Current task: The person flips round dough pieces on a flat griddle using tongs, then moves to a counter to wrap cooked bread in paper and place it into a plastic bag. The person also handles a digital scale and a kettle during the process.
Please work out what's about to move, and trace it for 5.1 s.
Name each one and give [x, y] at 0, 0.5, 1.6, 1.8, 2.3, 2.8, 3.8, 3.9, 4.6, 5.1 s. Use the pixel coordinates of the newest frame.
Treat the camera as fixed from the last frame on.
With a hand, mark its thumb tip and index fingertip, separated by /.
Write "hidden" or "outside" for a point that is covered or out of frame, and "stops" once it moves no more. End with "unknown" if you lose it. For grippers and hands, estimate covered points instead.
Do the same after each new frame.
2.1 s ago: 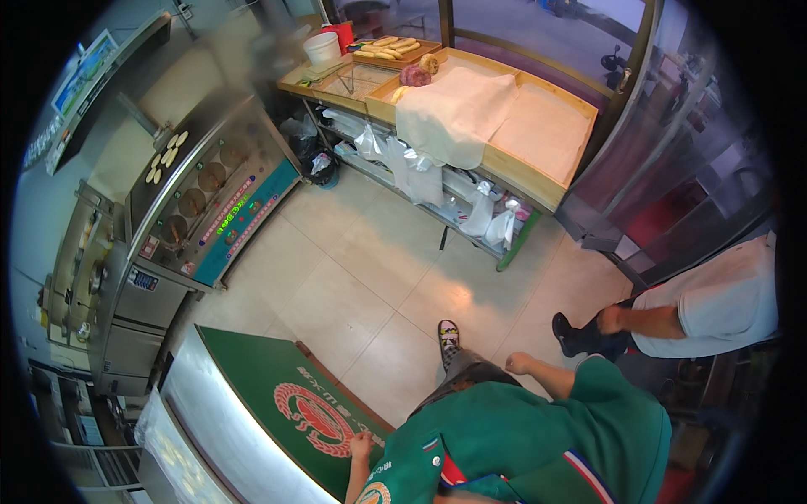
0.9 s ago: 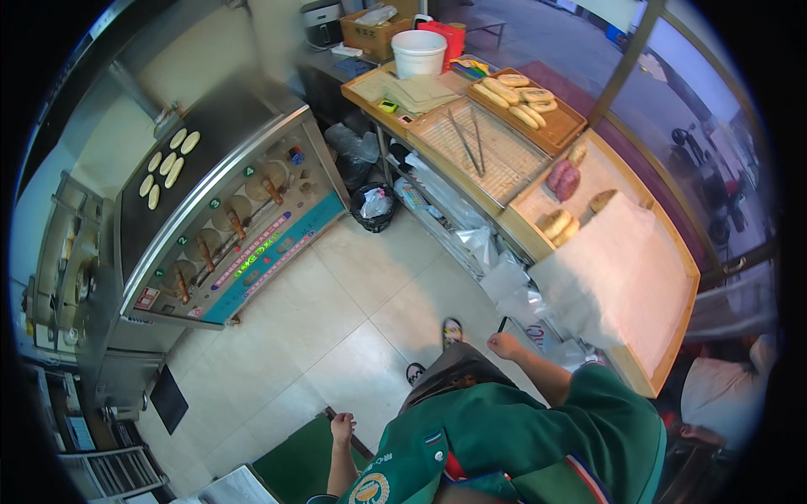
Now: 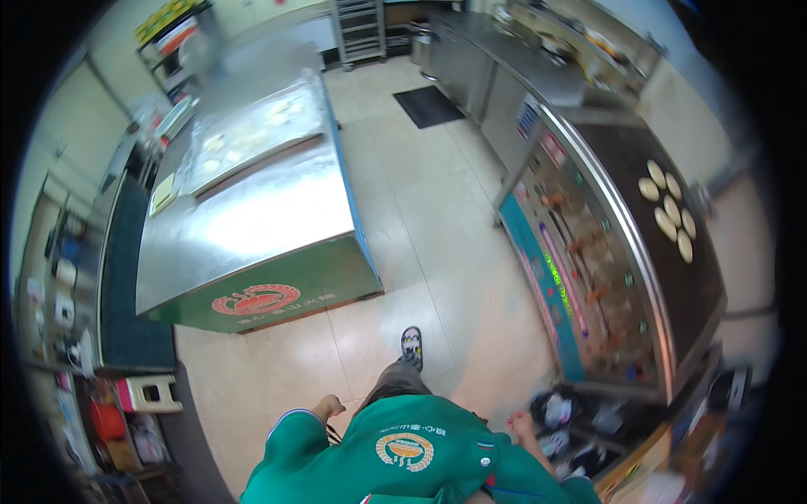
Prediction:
left hand: [348, 408]/[338, 406] [373, 285]/[369, 292] [281, 217]/[256, 234] [272, 198]/[246, 214] [273, 178]/[256, 184] [355, 230]/[351, 249] [427, 236]/[436, 245] [428, 236]/[437, 245] [427, 232]/[439, 239] [443, 209]/[450, 216]
right hand: [509, 415]/[507, 418] [486, 289]/[487, 292] [427, 149]/[430, 152] [402, 141]/[404, 144] [367, 123]/[372, 124] [366, 128]/[370, 129] [357, 120]/[362, 119] [358, 120]/[363, 118] [359, 136]/[361, 137] [340, 146]/[342, 147]

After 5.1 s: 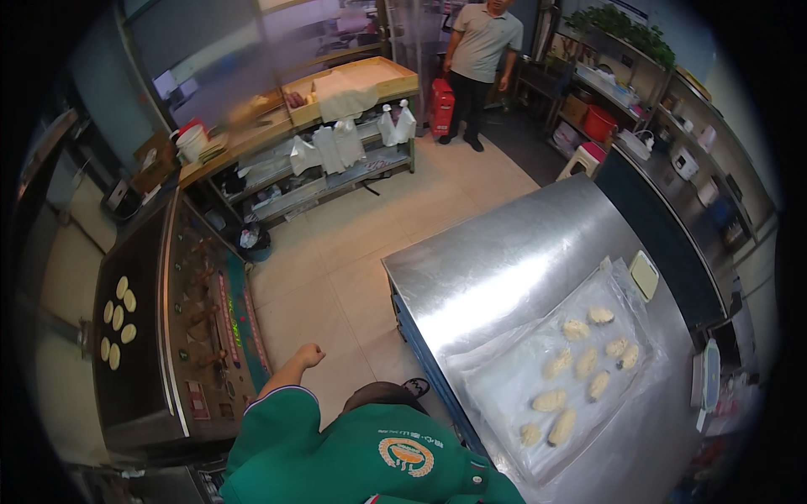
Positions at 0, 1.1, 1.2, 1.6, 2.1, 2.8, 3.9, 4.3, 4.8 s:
white cloth cover: [345, 93] [345, 93] [345, 93] [345, 93] [345, 93] [348, 67] [355, 76] stops
metal tongs: [252, 127] [252, 127] [252, 127] [252, 127] [252, 127] [252, 127] [275, 109] [308, 97] [300, 98]
large brown paper bag: hidden hidden hidden hidden [215, 143] [215, 143] [216, 154] [250, 121] [271, 116]
left hand: [324, 356]/[319, 355] [290, 223]/[308, 222] [294, 201]/[314, 201] [281, 222]/[283, 227] [261, 210]/[260, 215] [251, 193]/[242, 195] [211, 158]/[212, 155] [249, 127]/[251, 125] [272, 124]/[272, 122]
right hand: [474, 451]/[472, 454] [280, 217]/[281, 209] [266, 221]/[265, 198] [346, 199]/[347, 193] [323, 130]/[327, 124] [347, 56]/[348, 50] [282, 117]/[287, 112] [313, 108]/[319, 101] [305, 105]/[310, 107]

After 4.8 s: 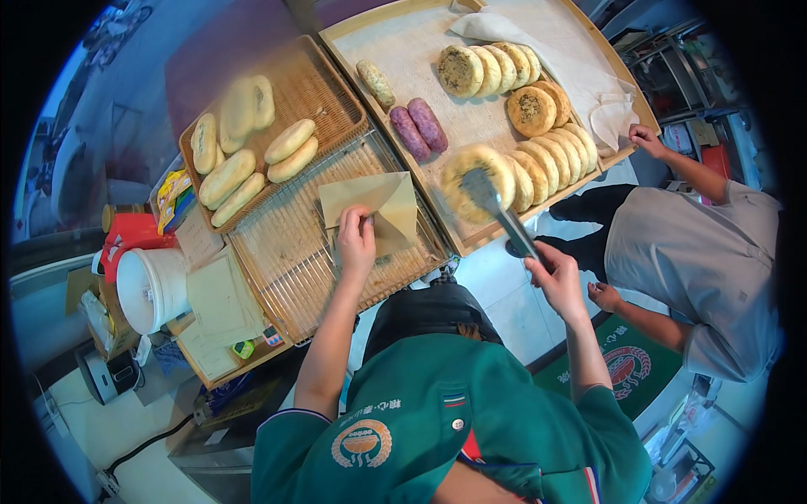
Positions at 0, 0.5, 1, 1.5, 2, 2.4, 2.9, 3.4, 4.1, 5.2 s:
metal tongs: [504, 217] [427, 255] [549, 227] [487, 245] [443, 275] [494, 265] [533, 221] [427, 274] [410, 259] [428, 275]
large brown paper bag: [369, 214] [365, 226] [358, 221] [347, 224] [344, 219] [341, 225] [356, 216] [356, 219] [218, 283] [218, 283]
round seeded flatbread: [477, 183] [433, 198] [391, 214] [385, 222] hidden hidden hidden hidden [377, 217] [387, 237]
round seeded flatbread: [517, 184] [517, 184] [517, 184] [444, 207] [396, 256] [454, 217] [490, 181] stops
left hand: [367, 220]/[366, 214] [364, 237]/[365, 236] [395, 225]/[388, 211] [373, 232]/[374, 205] [378, 249]/[390, 222] [350, 259]/[338, 234] [308, 220]/[304, 219] [311, 220]/[313, 219] [226, 348]/[216, 348] [234, 346]/[215, 342]
right hand: [525, 263]/[526, 250] [435, 267]/[437, 270] [557, 267]/[573, 251] [508, 278]/[504, 269] [466, 292]/[462, 294] [517, 281]/[510, 286] [548, 246]/[552, 241] [435, 276]/[432, 280] [450, 274]/[447, 278] [461, 293]/[451, 286]

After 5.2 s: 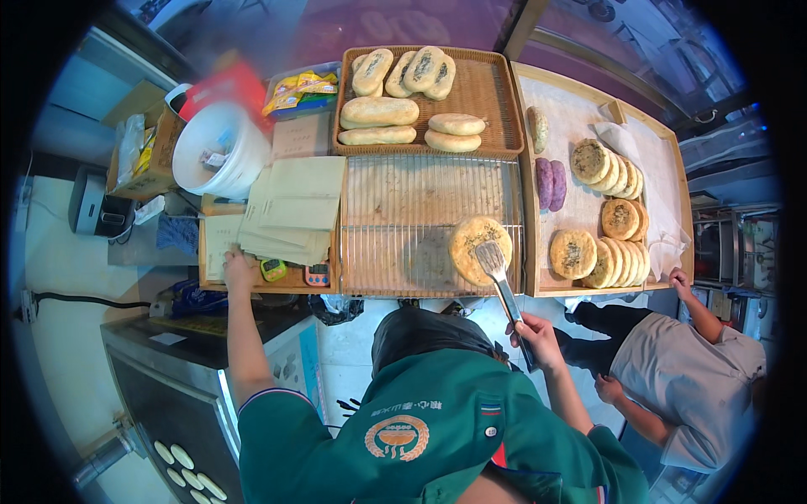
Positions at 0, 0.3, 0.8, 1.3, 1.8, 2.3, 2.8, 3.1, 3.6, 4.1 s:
metal tongs: [506, 296] [497, 293] [490, 285] [495, 287] [507, 293] [512, 300] [515, 291] [509, 296] [595, 313] [587, 288]
round seeded flatbread: [480, 249] [469, 249] [462, 242] [466, 246] [488, 248] [493, 262] [504, 250] hidden hidden hidden
small printed paper bag: [223, 244] [224, 244] [223, 244] [210, 238] [454, 200] [484, 209] [484, 214] [486, 222] [489, 210] [493, 204]
small printed paper bag: hidden hidden hidden hidden [243, 249] [243, 249] [243, 249] [243, 249] [243, 249] [223, 249]
left hand: [253, 264]/[236, 248] [252, 258]/[239, 253] [249, 263]/[237, 251] [208, 258]/[204, 260] [455, 233]/[451, 230] [477, 245]/[471, 245] [489, 253]/[479, 254] [502, 248]/[495, 250] [498, 233]/[490, 227] [264, 241]/[246, 233]
right hand: [517, 325]/[507, 317] [511, 323]/[503, 324] [504, 317]/[496, 317] [508, 322]/[499, 316] [515, 325]/[511, 313] [522, 328]/[515, 320] [520, 313]/[510, 308] [508, 297]/[499, 297] [594, 343]/[604, 347] [593, 305]/[592, 315]

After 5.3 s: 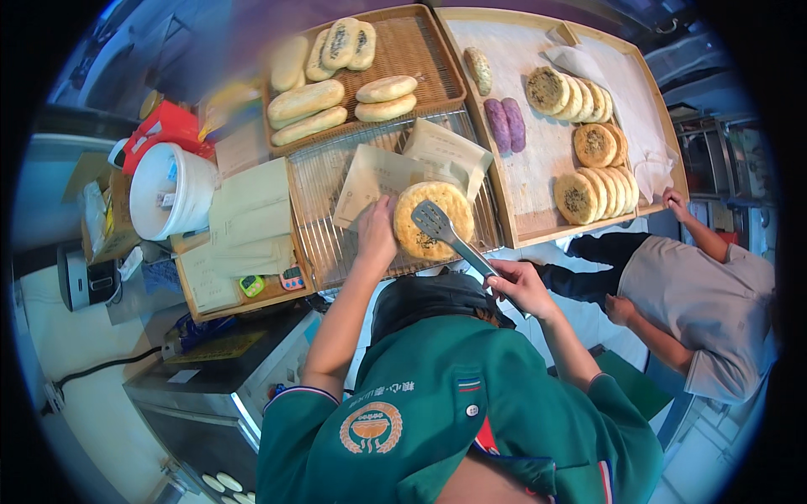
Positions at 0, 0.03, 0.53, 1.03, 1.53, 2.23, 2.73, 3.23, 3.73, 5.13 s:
metal tongs: [464, 249] [466, 249] [457, 253] [456, 242] [446, 221] [598, 243] [603, 169] [614, 229] [594, 226] [486, 246]
round seeded flatbread: [432, 220] [435, 220] [432, 235] [423, 200] [409, 190] [391, 178] [391, 178] [391, 178] hidden hidden
round seeded flatbread: [576, 198] [576, 198] [576, 198] [576, 198] [576, 198] [576, 198] [582, 140] stops
round seeded flatbread: [596, 193] [596, 193] [596, 193] [596, 193] [596, 193] [596, 193] [596, 193] [596, 193] [581, 197] [461, 209]
small printed paper bag: [378, 184] [380, 186] [381, 199] [355, 200] [365, 181] stops
small printed paper bag: [208, 280] [208, 280] [208, 280] [208, 280] [208, 280] [200, 273] [201, 275] [202, 273] [205, 273] [410, 154]
left hand: [390, 216]/[393, 208] [397, 214]/[400, 207] [405, 223]/[397, 231] [411, 216]/[407, 220] [342, 226]/[335, 218] [223, 284]/[206, 274] [227, 283]/[209, 271] [221, 283]/[213, 280] [234, 279]/[220, 271] [422, 185]/[417, 190]
right hand: [489, 281]/[481, 266] [489, 280]/[482, 265] [488, 276]/[482, 267] [466, 256]/[460, 259] [430, 216]/[431, 221] [599, 272]/[614, 264] [612, 199]/[618, 198] [615, 263]/[630, 256] [598, 249]/[603, 242] [510, 280]/[508, 265]

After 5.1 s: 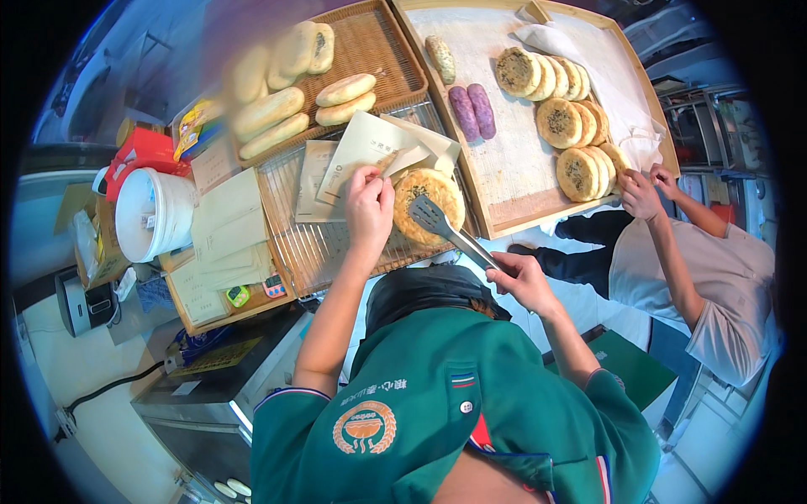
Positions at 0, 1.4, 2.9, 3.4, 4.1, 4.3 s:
metal tongs: [462, 239] [488, 212] [574, 155] [563, 181] [488, 205] [481, 207]
round seeded flatbread: [615, 161] [615, 161] [546, 182] [528, 178] [444, 170] [437, 175]
small printed paper bag: [368, 155] [378, 149] [440, 141] [440, 141] hidden hidden
small printed paper bag: [199, 292] [199, 292] [174, 291] [371, 116] [382, 116] [377, 127]
left hand: [388, 183]/[385, 189] [451, 199]/[448, 183] [186, 301]/[184, 295] [387, 148]/[381, 143] [394, 158]/[388, 156] [402, 168]/[392, 176]
right hand: [488, 273]/[486, 257] [472, 198]/[464, 198] [596, 151]/[602, 144] [597, 176]/[597, 170] [524, 230]/[517, 219] [521, 228]/[512, 222]

